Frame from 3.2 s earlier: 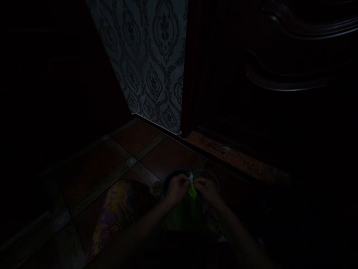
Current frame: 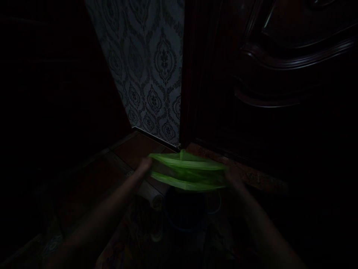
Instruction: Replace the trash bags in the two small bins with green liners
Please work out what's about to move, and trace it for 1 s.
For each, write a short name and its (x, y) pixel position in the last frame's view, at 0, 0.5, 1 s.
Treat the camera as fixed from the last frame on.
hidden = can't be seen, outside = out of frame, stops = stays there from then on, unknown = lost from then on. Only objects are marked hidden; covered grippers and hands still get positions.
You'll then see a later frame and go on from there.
green plastic trash bag: (188, 173) (190, 188) (192, 206)

